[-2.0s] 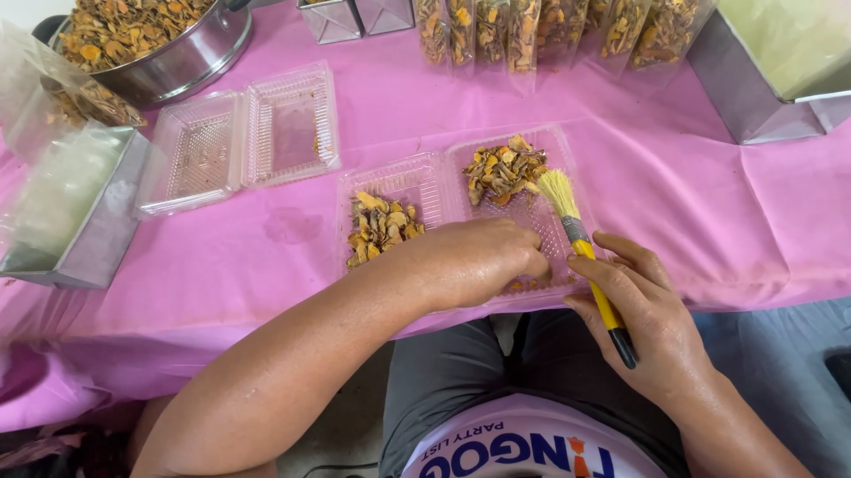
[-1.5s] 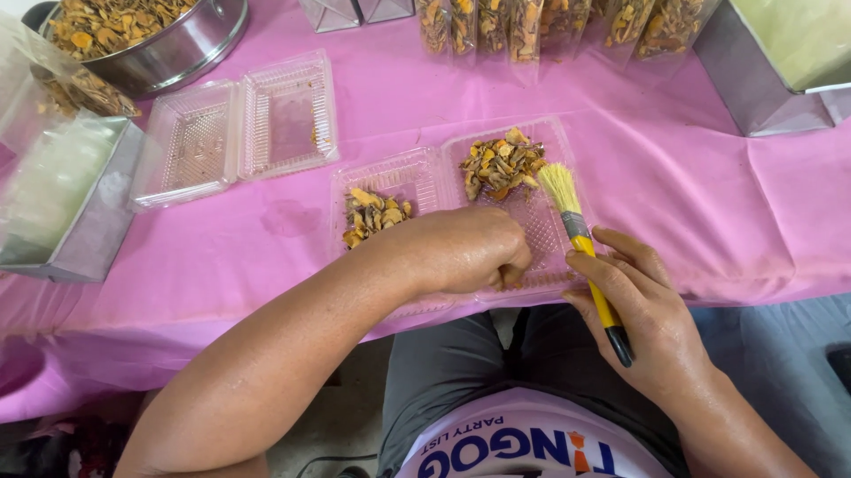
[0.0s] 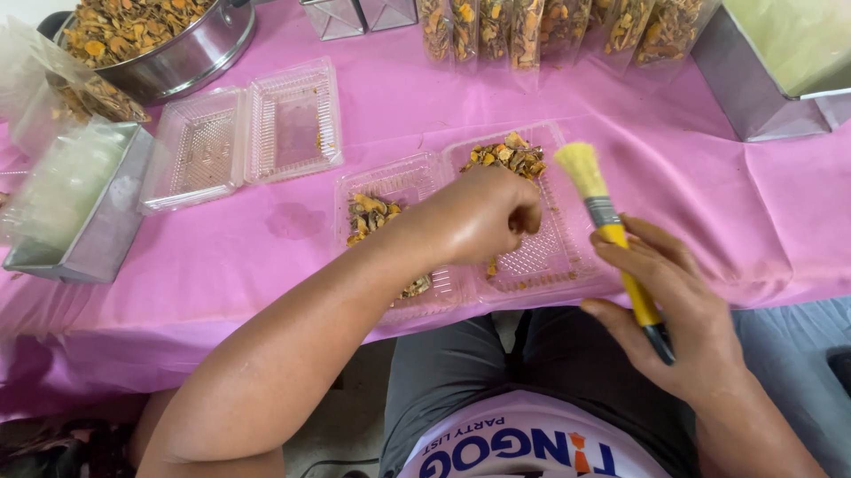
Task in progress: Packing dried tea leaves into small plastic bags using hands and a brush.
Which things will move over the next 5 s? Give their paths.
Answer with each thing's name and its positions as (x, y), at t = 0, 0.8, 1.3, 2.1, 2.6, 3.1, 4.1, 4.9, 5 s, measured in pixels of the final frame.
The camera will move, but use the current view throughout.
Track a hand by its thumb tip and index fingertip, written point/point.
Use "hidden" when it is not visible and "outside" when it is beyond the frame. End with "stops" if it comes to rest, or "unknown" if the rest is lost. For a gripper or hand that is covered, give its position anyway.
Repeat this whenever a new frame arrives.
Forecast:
yellow-handled paintbrush: (616, 246) (667, 280) (683, 280) (676, 281) (676, 280) (688, 280) (714, 280) (564, 221) (592, 179)
left hand: (509, 239)/(534, 243) (518, 143)/(512, 130) (514, 178)/(539, 181) (489, 260)/(492, 243) (470, 251)/(486, 276) (471, 254)/(487, 284) (484, 164)/(494, 179) (440, 395)/(438, 397) (436, 394)/(435, 392)
right hand: (587, 306)/(597, 251) (666, 289)/(646, 266) (676, 286)/(659, 263) (667, 284)/(652, 264) (665, 288)/(652, 269) (675, 283)/(660, 271) (703, 284)/(679, 271) (560, 207)/(559, 213) (590, 169)/(583, 171)

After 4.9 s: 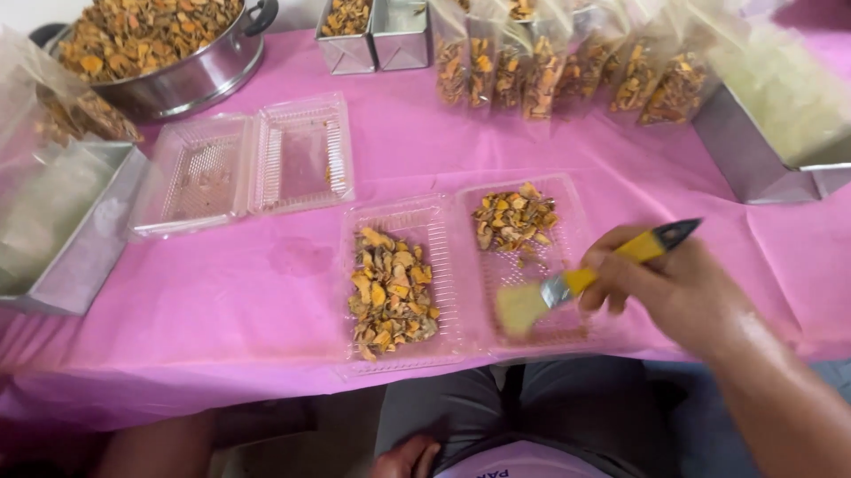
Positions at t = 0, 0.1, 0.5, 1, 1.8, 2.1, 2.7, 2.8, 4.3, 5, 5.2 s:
yellow-handled paintbrush: (594, 272) (627, 233) (634, 243) (667, 247) (632, 227) (610, 235) (588, 220) (599, 216) (632, 237) (603, 206) (655, 231)
clear clamshell container with dried tea pieces: (463, 275) (463, 275) (463, 275) (463, 275) (463, 275) (463, 275) (463, 275) (463, 275) (463, 275) (513, 267) (525, 278)
left hand: (439, 446)/(436, 447) (435, 445)/(434, 442) (431, 423)/(399, 389) (433, 417)/(398, 383) (431, 415)/(396, 382) (432, 417)/(397, 382) (433, 415)/(398, 382) (432, 414)/(399, 382) (398, 390)/(393, 358) (612, 451)/(640, 442) (446, 296)/(503, 270)
right hand: (591, 259)/(588, 264) (627, 223)/(617, 224) (627, 228)/(616, 230) (659, 239)/(641, 245) (628, 237)/(618, 235) (597, 243)/(586, 234) (581, 221)/(571, 224) (594, 203)/(584, 209) (622, 234)/(619, 242) (599, 224)/(588, 202) (644, 261)/(631, 234)

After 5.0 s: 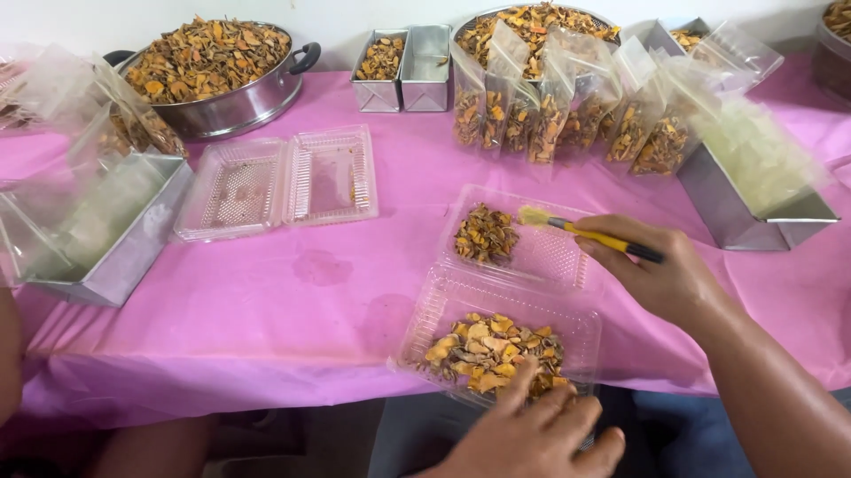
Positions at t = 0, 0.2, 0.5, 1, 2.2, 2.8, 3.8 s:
yellow-handled paintbrush: (589, 234) (630, 255) (597, 254) (560, 182) (581, 245) (540, 211) (559, 219)
clear clamshell container with dried tea pieces: (511, 284) (522, 296) (509, 275) (560, 276) (572, 264) stops
left hand: (591, 441)/(614, 429) (452, 302)/(502, 281) (422, 259)/(447, 229) (492, 330)/(514, 302) (498, 328)/(479, 293) (497, 324)/(479, 286) (496, 325)/(470, 282)
right hand: (585, 249)/(577, 230) (621, 280)/(611, 257) (579, 299)/(579, 258) (610, 220)/(553, 199) (573, 251)/(561, 246) (535, 215)/(521, 220) (556, 232)/(535, 229)

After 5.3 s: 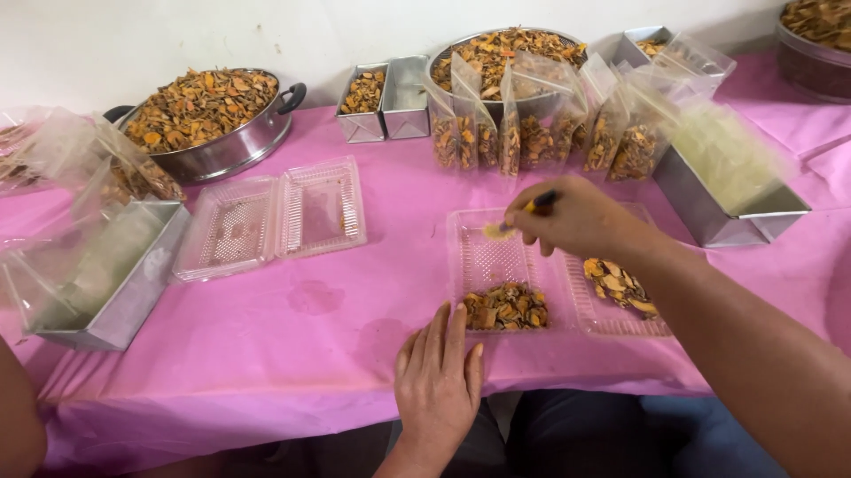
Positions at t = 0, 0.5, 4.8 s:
yellow-handled paintbrush: (520, 214) (544, 249) (533, 281)
left hand: (479, 344)/(460, 307) (481, 346)/(462, 307) (508, 347)/(515, 324)
right hand: (511, 219)/(510, 231) (524, 236)/(541, 270) unknown

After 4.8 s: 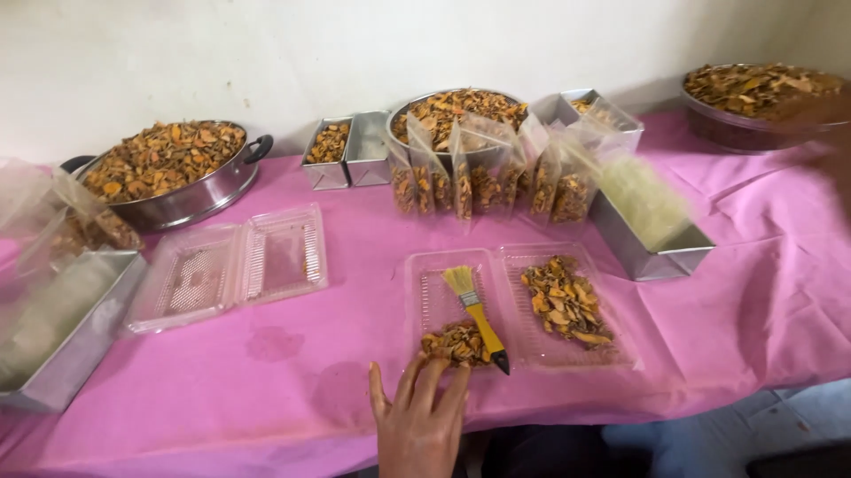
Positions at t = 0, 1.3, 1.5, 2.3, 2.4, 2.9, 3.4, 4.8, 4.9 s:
small empty clear plastic bag: hidden hidden (692, 192) (450, 220) (434, 227) (421, 215) (423, 234) (357, 258) (361, 274)
left hand: (461, 391)/(465, 369) (442, 327)/(431, 332) (431, 307)/(432, 329) (446, 296)/(428, 175) (440, 317)/(433, 177) (443, 322)/(382, 152) (423, 296)/(392, 169) (299, 313)/(278, 260) (293, 303)/(284, 271)

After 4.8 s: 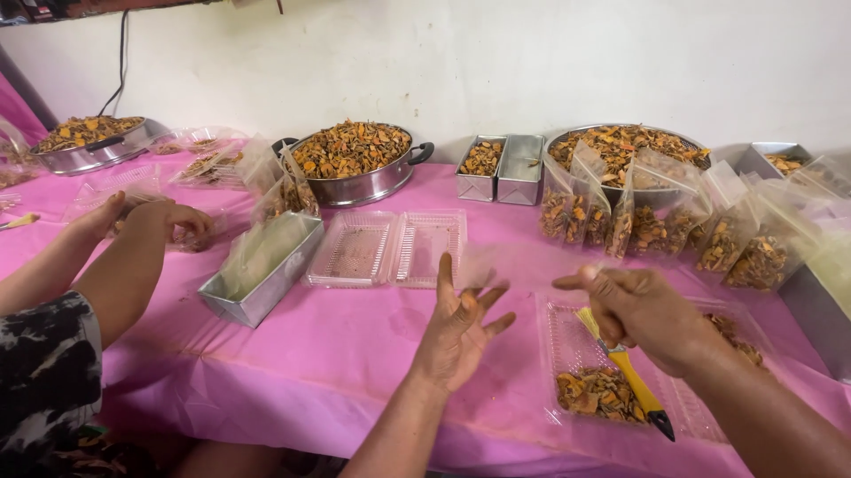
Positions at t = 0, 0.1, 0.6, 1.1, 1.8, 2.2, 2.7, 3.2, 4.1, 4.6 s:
small empty clear plastic bag: (521, 268) (520, 284) (508, 306) (496, 317) (508, 312) (515, 317) (518, 314) (495, 302) (436, 316) (439, 323)
left hand: (472, 302)/(444, 254) (465, 292)/(445, 264) (428, 299)/(488, 262) (415, 307)/(485, 270) (459, 311)/(498, 278) (476, 313)/(503, 277) (498, 333)/(524, 279) (522, 334)/(532, 297) (443, 321)/(454, 317) (447, 327)/(457, 317)
right hand: (582, 277)/(555, 285) (562, 295)/(549, 298) (544, 334)/(539, 322) (525, 392)/(522, 368) (522, 424)/(503, 334) (527, 423)/(511, 333) (532, 426)/(507, 327) (525, 431)/(509, 333) unknown

